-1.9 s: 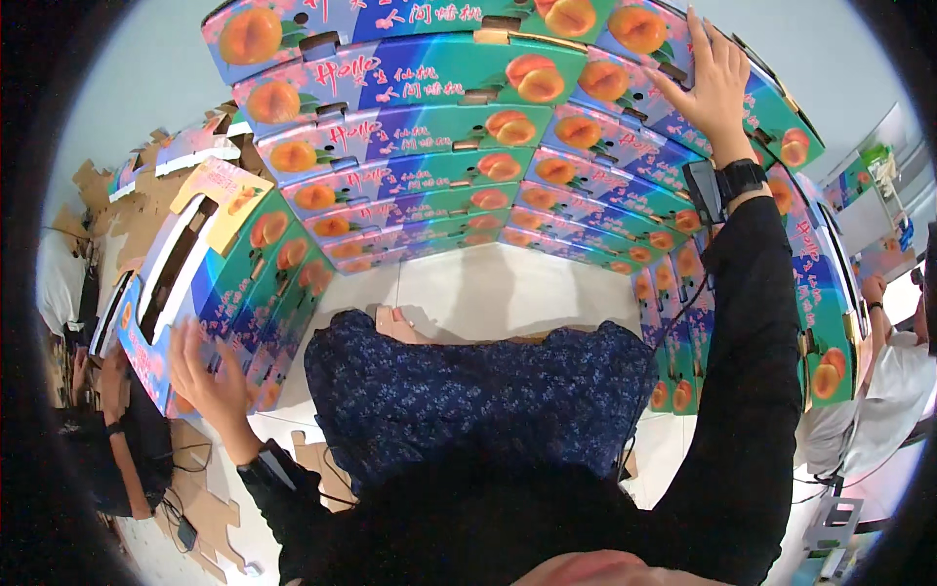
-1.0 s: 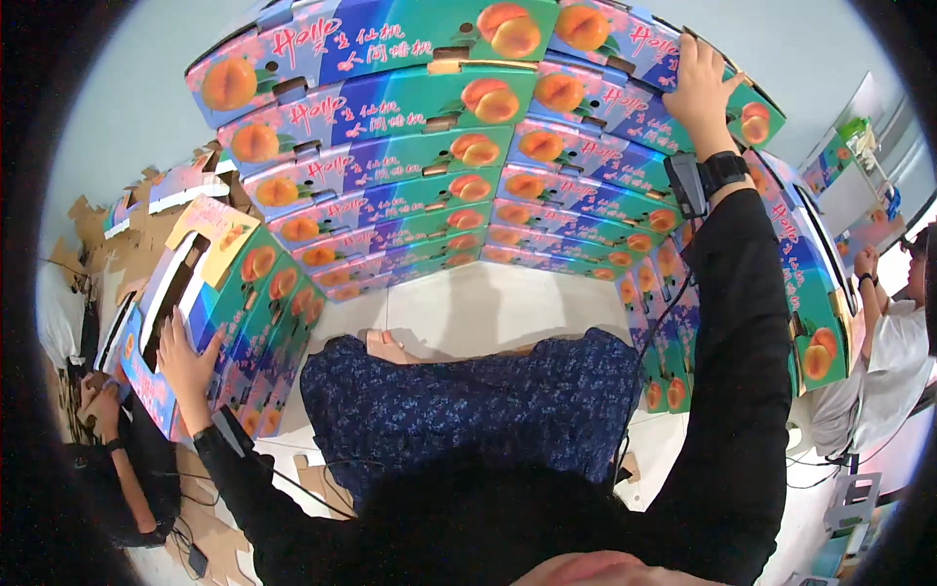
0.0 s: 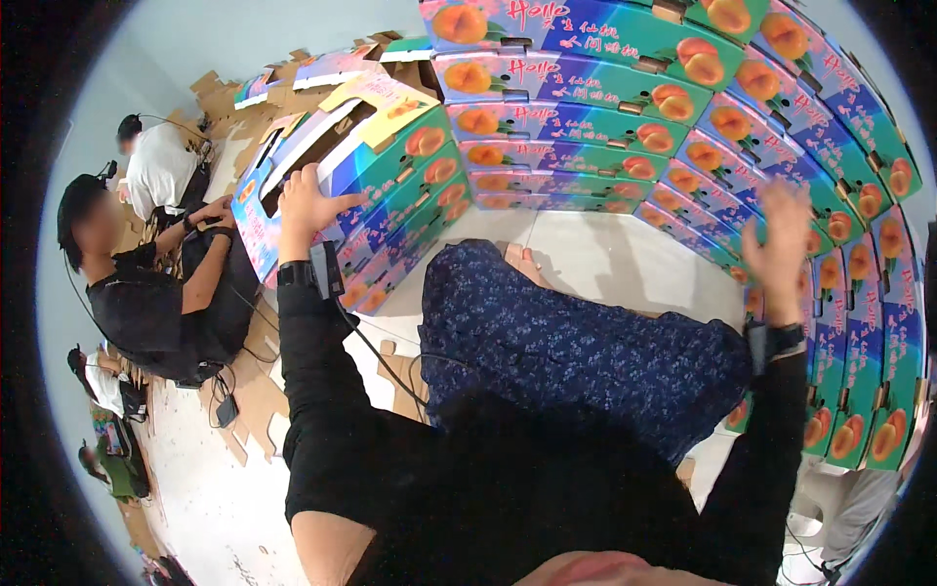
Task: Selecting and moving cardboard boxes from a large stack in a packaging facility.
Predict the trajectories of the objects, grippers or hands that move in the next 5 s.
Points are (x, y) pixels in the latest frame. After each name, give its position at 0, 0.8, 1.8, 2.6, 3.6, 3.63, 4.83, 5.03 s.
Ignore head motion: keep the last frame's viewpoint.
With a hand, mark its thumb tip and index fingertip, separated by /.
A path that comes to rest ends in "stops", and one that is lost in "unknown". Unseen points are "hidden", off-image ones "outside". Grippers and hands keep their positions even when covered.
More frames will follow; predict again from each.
peach-printed cardboard box: (334, 161) (328, 179) (515, 188) (741, 267) (754, 286) (756, 286) (756, 294) (775, 300)
left hand: (360, 198)/(315, 168) (317, 264)/(307, 232) (402, 252)/(482, 245) (624, 423)/(623, 248) (707, 386)/(697, 278) (708, 387)/(698, 280) (693, 432)/(689, 286) (683, 451)/(678, 296)
right hand: (759, 219)/(763, 186) (648, 260)/(667, 214) (633, 350)/(671, 241) (740, 384)/(725, 338) (693, 404)/(670, 350) (695, 406)/(673, 351) (701, 410)/(680, 351) (721, 398)/(708, 338)

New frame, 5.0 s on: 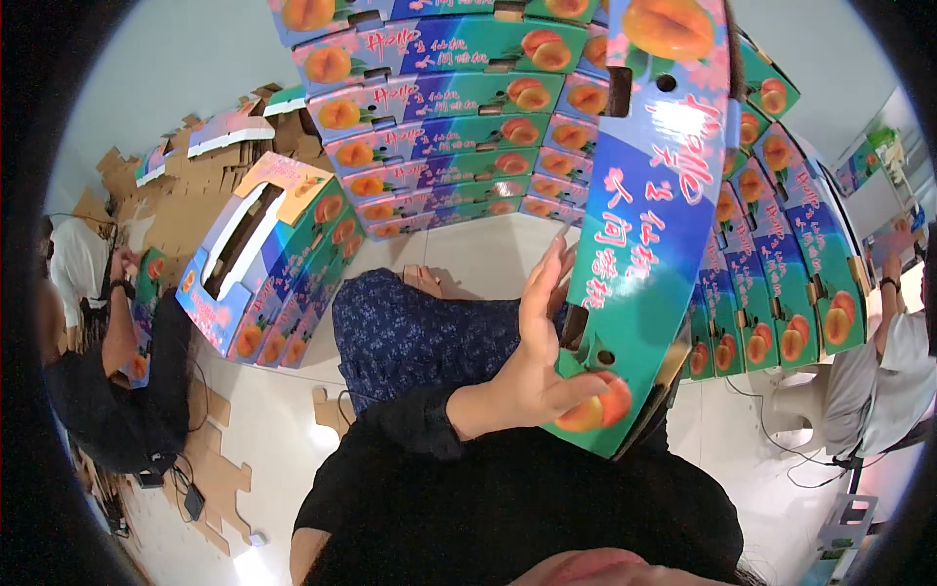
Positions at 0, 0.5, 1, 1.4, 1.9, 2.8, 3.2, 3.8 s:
peach-printed cardboard box: (651, 227) (643, 194) (624, 196) (633, 184) (889, 301) (864, 238) (857, 229) (826, 213)
left hand: (608, 387)/(547, 247) (578, 339)/(527, 219) (530, 275)/(539, 257) (606, 344)/(606, 297) (575, 320)/(580, 252) (567, 307)/(575, 281) (573, 311)/(581, 291) (473, 263)/(453, 219)
right hand: (644, 342)/(612, 293) (740, 328)/(722, 296) (769, 367)/(749, 282) (726, 381)/(715, 330) (880, 418)/(884, 372) (914, 327)/(903, 316) (909, 321)/(901, 312) (665, 257)/(664, 237)

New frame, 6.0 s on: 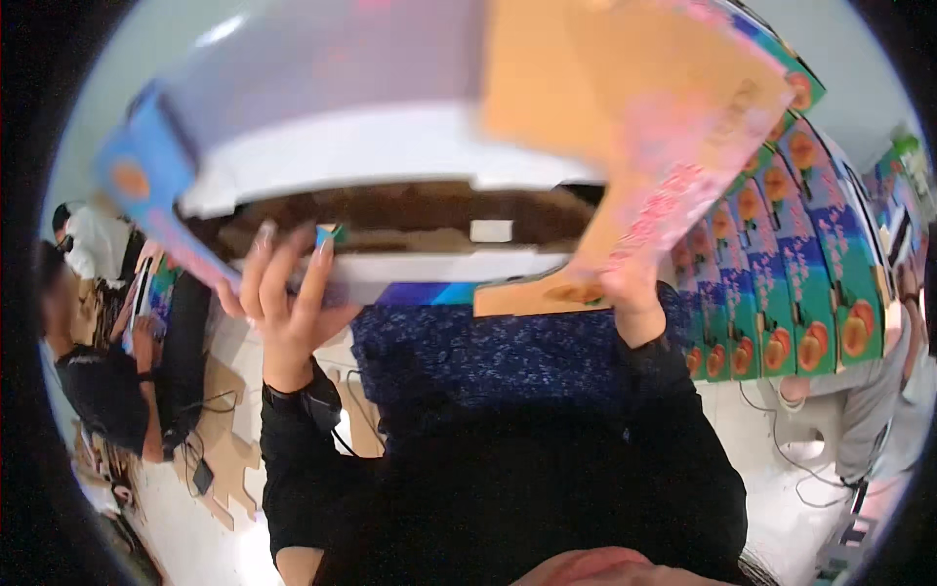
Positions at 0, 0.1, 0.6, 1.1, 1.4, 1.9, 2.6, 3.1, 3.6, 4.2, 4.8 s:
peach-printed cardboard box: (432, 168) (531, 143) hidden (881, 246) (887, 240) (886, 217) (875, 218) stops
peach-printed cardboard box: (154, 286) (154, 286) (154, 286) (154, 286) (154, 286) (154, 286) (276, 219) (278, 222) (277, 215) stops
left hand: (366, 287)/(330, 245) (421, 240)/(321, 260) (452, 229)/(428, 196) (462, 234)/(462, 199) (455, 238)/(458, 205) (452, 245)/(459, 216) (300, 228)/(258, 215) (298, 258)/(259, 245) (294, 263)/(254, 247) (289, 269)/(255, 243) (303, 260)/(263, 246)
right hand: (578, 292)/(581, 203) (722, 287)/(717, 244) unknown

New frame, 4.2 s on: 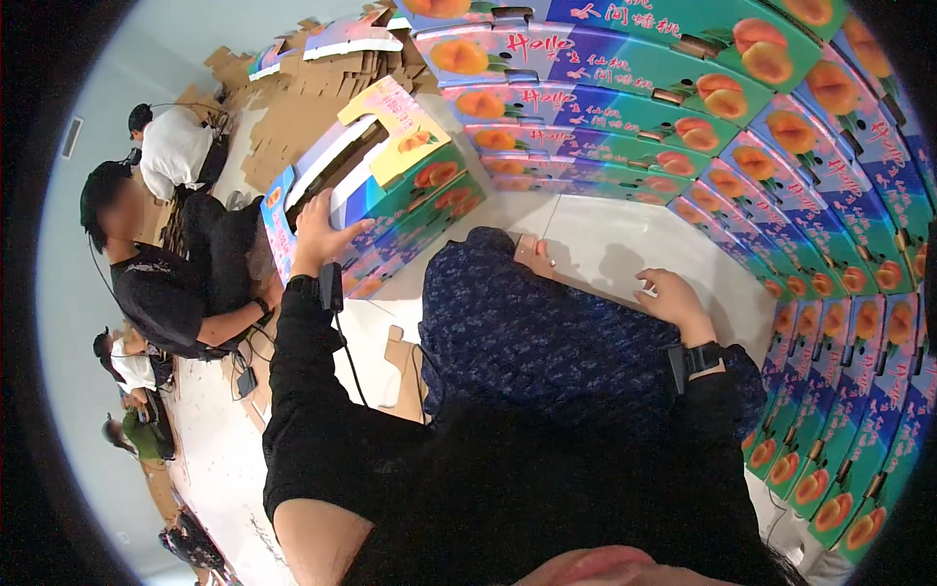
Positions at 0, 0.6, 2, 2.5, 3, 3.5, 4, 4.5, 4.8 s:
peach-printed cardboard box: (356, 173) (359, 178) (349, 191) (337, 202) (348, 195) (361, 187) stops
left hand: (366, 225)/(332, 190) (382, 221)/(340, 195) (387, 210)/(340, 187) (397, 199)/(352, 177) (392, 204)/(345, 181) (380, 212)/(334, 190) (370, 216)/(330, 191) stops
right hand: (637, 296)/(640, 279) (634, 303)/(636, 284) (630, 316)/(648, 312) (644, 315)/(667, 317) (645, 334)/(665, 324) (618, 346)/(636, 326) (608, 335)/(612, 331) (575, 348)/(590, 329) (576, 347)/(588, 326)

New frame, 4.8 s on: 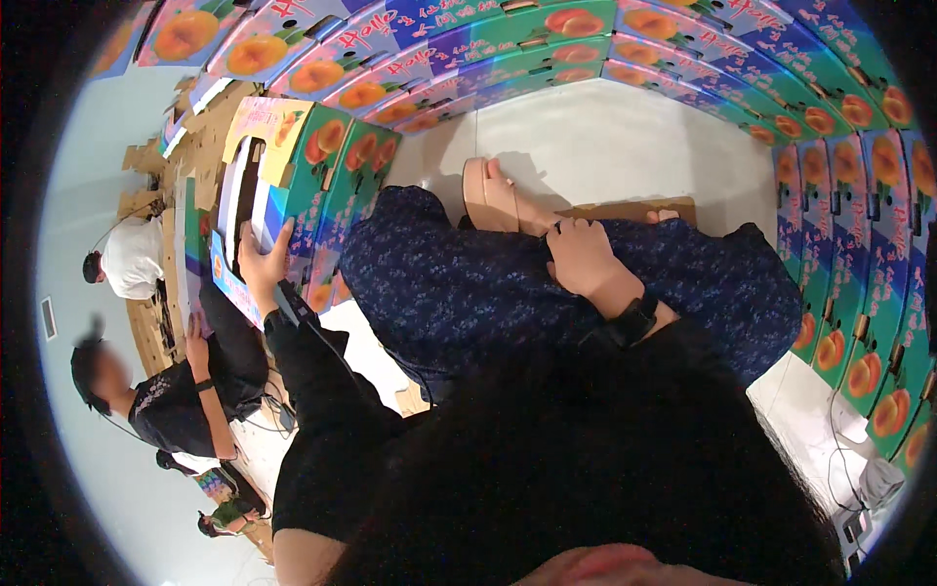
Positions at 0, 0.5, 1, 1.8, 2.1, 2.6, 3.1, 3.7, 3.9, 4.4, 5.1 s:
peach-printed cardboard box: (271, 202) (270, 203) (270, 203) (267, 204) (254, 215) (256, 220) (266, 209) (258, 214) (263, 214) (256, 211) (266, 217)
left hand: (290, 223)/(250, 224) (288, 225)/(251, 222) (289, 223)/(252, 222) (293, 224)/(248, 225) (299, 225)/(245, 233) (302, 225)/(246, 235) (295, 215)/(255, 223) (299, 219)/(248, 232) (292, 217)/(252, 224) (301, 218)/(252, 227) (354, 282)/(278, 305)
right hand: (552, 265)/(559, 237) (551, 263)/(556, 235) (552, 261)/(556, 234) (548, 257)/(555, 233) (547, 256)/(554, 232) (548, 256)/(552, 231) (557, 254)/(548, 213) (556, 250)/(544, 206) (556, 250)/(551, 211) (558, 246)/(546, 209) (519, 243)/(503, 198)

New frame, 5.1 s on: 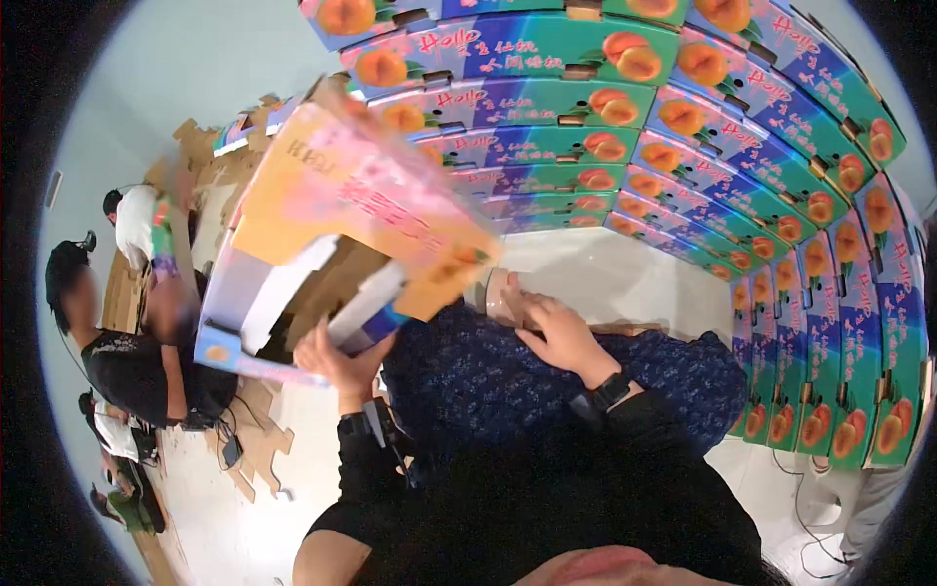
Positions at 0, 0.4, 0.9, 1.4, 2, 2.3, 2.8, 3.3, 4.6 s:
peach-printed cardboard box: (344, 242) (428, 311) (425, 277) (426, 274) (423, 287) (408, 274) (390, 288) (424, 257) (803, 234)
left hand: (388, 328)/(325, 314) (426, 358)/(397, 335) (395, 371)/(345, 356) (238, 343)/(258, 294) (276, 340)/(280, 309) (278, 328)/(281, 300) (296, 313)/(295, 291) (301, 318)/(294, 304) (559, 407)/(512, 269)
right hand: (526, 334)/(522, 296) (575, 350)/(575, 276) (532, 380)/(582, 272) (543, 368)/(542, 312) (540, 361)/(559, 282) (531, 358)/(579, 266) (531, 359)/(578, 267) (534, 358)/(566, 275) (825, 492)/(843, 454)

